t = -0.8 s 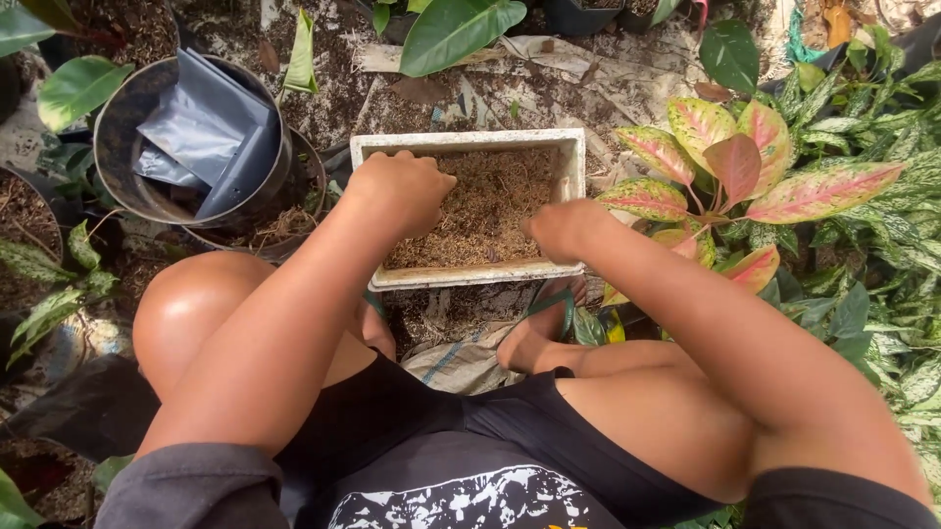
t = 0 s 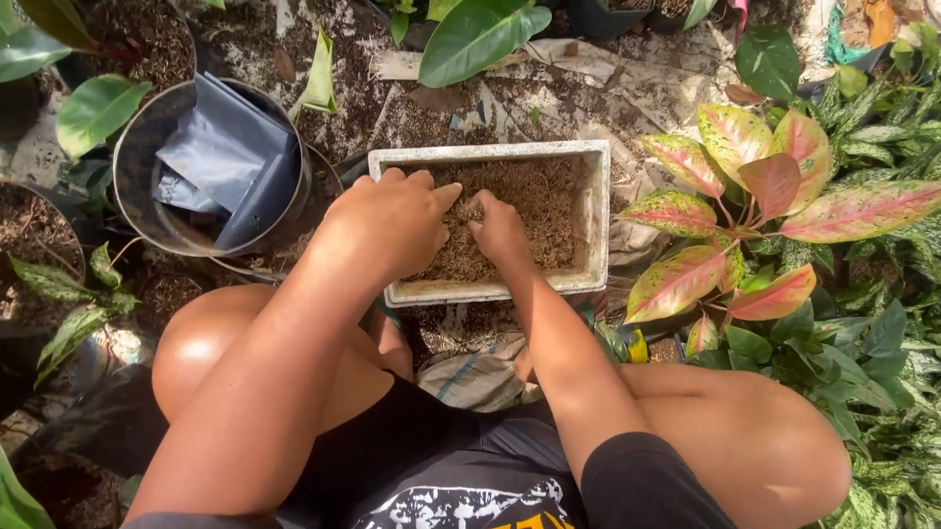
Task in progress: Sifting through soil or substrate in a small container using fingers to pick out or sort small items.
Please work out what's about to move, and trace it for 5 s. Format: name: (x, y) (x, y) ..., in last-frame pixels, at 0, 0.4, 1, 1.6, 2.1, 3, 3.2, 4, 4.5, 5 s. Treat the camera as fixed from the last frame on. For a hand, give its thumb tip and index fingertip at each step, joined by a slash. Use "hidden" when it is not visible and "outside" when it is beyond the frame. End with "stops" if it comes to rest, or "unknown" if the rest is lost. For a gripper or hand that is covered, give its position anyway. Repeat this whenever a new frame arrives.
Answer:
small brown soil clump: hidden hidden hidden hidden (612, 256) (618, 241) (592, 254) hidden hidden hidden
left hand: (441, 230)/(447, 199) (436, 225)/(444, 193) (442, 213)/(444, 187) (565, 258)/(550, 232) (623, 282)/(606, 250) (609, 242)/(586, 238) (586, 255)/(554, 258) (519, 253)/(494, 253) (534, 251)/(471, 258) (605, 225)/(579, 231)
right hand: (471, 228)/(473, 210) (444, 218)/(452, 190) (471, 212)/(473, 205) (576, 239)/(554, 243) (632, 256)/(581, 270) (619, 260)/(598, 239) (600, 268)/(585, 248) (614, 240)/(598, 226) (610, 245)/(597, 226) (601, 237)/(595, 217)

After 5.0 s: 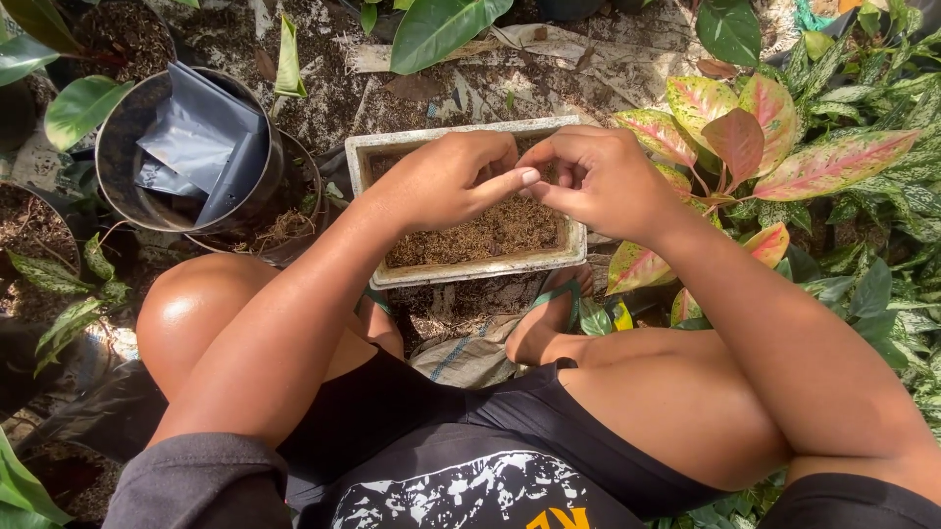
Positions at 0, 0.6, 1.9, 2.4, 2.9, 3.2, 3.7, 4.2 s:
left hand: (531, 167)/(514, 180) (526, 153)/(525, 192) (416, 194)/(420, 176) (405, 187)/(399, 185) (521, 191)/(500, 197) (532, 182)/(518, 204) (528, 171)/(517, 204) (492, 200)/(485, 206)
right hand: (536, 185)/(528, 166) (526, 177)/(538, 172) (460, 191)/(456, 195) (459, 197)/(451, 191) (524, 203)/(518, 177) (530, 193)/(530, 169) (541, 180)/(537, 191) (523, 192)/(554, 210)

